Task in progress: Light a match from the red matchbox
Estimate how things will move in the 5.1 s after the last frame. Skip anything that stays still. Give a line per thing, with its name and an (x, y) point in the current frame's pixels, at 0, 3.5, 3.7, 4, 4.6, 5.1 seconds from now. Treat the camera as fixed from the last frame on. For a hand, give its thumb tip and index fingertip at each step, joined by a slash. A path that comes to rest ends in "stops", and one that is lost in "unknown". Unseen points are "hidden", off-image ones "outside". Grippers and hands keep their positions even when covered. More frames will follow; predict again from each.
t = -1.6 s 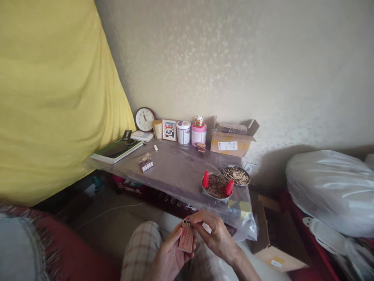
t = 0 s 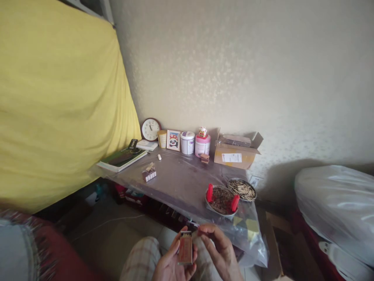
red matchbox: (185, 248) (215, 232) (217, 232) (214, 235) (201, 230) (205, 229)
wooden matchstick: (196, 231) hidden hidden hidden (216, 227) (214, 232)
right hand: (203, 237)/(201, 232) (221, 242)/(220, 226) (224, 243)/(223, 225) (221, 248)/(221, 227) (229, 235)/(225, 226) (222, 236)/(219, 232)

